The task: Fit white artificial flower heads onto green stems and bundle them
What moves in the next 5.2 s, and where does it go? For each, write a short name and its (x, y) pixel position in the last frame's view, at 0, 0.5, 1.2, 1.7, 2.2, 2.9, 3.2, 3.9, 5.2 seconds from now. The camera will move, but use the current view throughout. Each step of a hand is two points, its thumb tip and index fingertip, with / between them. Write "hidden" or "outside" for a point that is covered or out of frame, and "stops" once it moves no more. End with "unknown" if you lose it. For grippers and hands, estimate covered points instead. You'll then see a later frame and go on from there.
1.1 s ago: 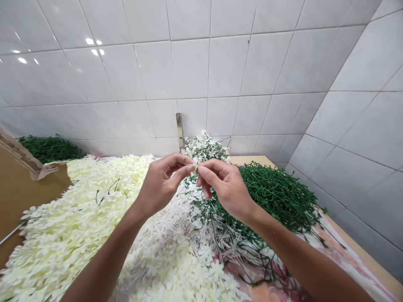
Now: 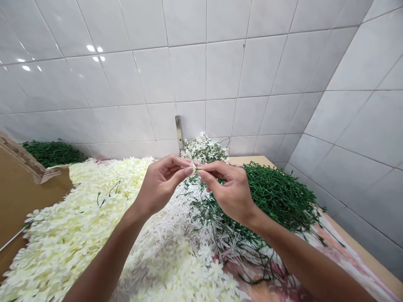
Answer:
green stem with white flower: (195, 168) (195, 169) (193, 171) (220, 153) (224, 147) (224, 149) (226, 150) (217, 157) (197, 183)
white artificial flower head: hidden hidden hidden hidden hidden hidden hidden (172, 210) (193, 193)
left hand: (193, 170)/(191, 170) (192, 170)/(190, 172) (193, 171)/(191, 172) (189, 190)/(192, 189) (175, 193)/(178, 189) (179, 194)/(180, 194) (182, 204)/(180, 207) (176, 212)/(176, 216) (195, 191)/(194, 197)
right hand: (199, 172)/(196, 176) (199, 172)/(197, 178) (197, 172)/(197, 178) (224, 152)/(225, 161) (231, 149)/(232, 157) (233, 150)/(235, 160) (234, 151)/(236, 162) (224, 158)/(228, 168) (198, 193)/(195, 187)

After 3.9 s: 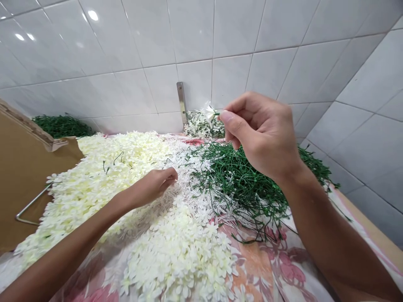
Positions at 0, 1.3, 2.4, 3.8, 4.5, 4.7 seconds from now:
green stem with white flower: (212, 113) (189, 146) (200, 120) (202, 126) (198, 131) (197, 133)
white artificial flower head: (171, 179) (185, 159) (189, 137) (185, 138) stops
left hand: (174, 181)/(175, 184) (187, 156)/(187, 162) (187, 135)/(178, 133) (181, 142)/(180, 134) (178, 141)/(177, 136) (180, 138)/(180, 132)
right hand: (221, 115)/(226, 128) (188, 157)/(187, 152) (193, 130)/(196, 136) (188, 143)/(187, 144) (189, 142)/(188, 148) (190, 141)/(189, 148)

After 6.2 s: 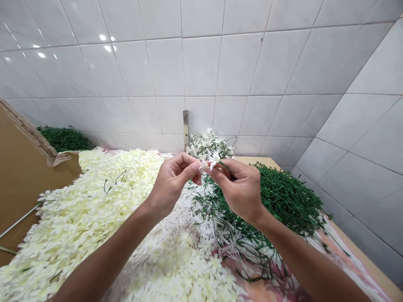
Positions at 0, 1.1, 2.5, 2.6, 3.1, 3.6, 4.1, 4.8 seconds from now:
green stem with white flower: (217, 160) (213, 160) (220, 149) (220, 149) (218, 156) (217, 163) (208, 169) (208, 163)
left hand: (203, 164)/(200, 171) (208, 173)/(208, 167) (209, 168)/(204, 170) (206, 166)/(202, 168) (203, 164)/(202, 165) (203, 168)/(202, 169) (200, 171)/(199, 176) (204, 167)/(202, 169)
right hand: (207, 169)/(209, 178) (207, 169)/(217, 181) (213, 161)/(215, 165) (204, 168)/(211, 160) (206, 167)/(207, 171) (208, 172)/(212, 182) (209, 175)/(213, 185) (208, 170)/(208, 175)

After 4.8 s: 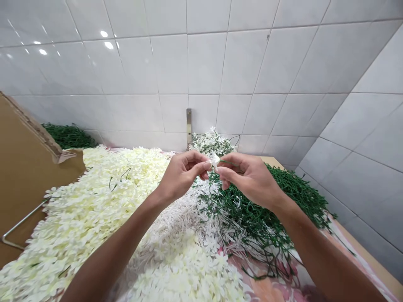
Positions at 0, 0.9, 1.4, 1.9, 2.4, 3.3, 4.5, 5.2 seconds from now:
green stem with white flower: (215, 161) (226, 157) (224, 156) (224, 160) (221, 161) (220, 163) hidden hidden
left hand: (213, 164)/(209, 166) (210, 164)/(207, 168) (207, 163)/(207, 171) (206, 165)/(204, 175) (206, 166)/(203, 175) (199, 155)/(200, 155) (169, 143)/(172, 139) (157, 140)/(163, 132)
right hand: (216, 168)/(215, 173) (214, 165)/(216, 178) (213, 164)/(210, 177) (210, 165)/(210, 183) (209, 165)/(212, 185) (214, 164)/(212, 178) unknown

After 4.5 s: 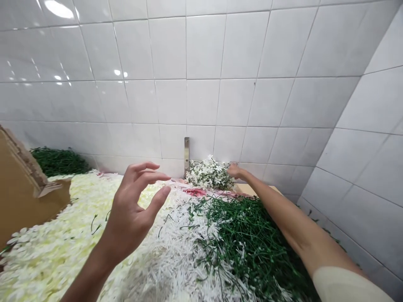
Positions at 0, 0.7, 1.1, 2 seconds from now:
thin green branching stem: hidden hidden (230, 196) (240, 166)
left hand: (164, 185)/(167, 181) (151, 184)/(157, 176) (153, 185)/(157, 180) (170, 194)/(175, 189)

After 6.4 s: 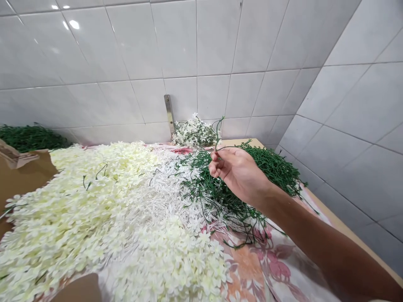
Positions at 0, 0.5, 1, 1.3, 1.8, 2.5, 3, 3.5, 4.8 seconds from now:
thin green branching stem: (217, 140) (214, 142) (210, 157) (211, 159) (210, 164) (201, 160) (215, 146) (230, 139) (196, 220)
right hand: (213, 148)/(217, 155) (212, 150)/(215, 158) (205, 152)/(208, 159) (206, 155)/(209, 161) (202, 158)/(205, 166) (196, 159)/(194, 163) (211, 147)/(208, 152) (225, 129)/(222, 139) (202, 223)/(198, 223)

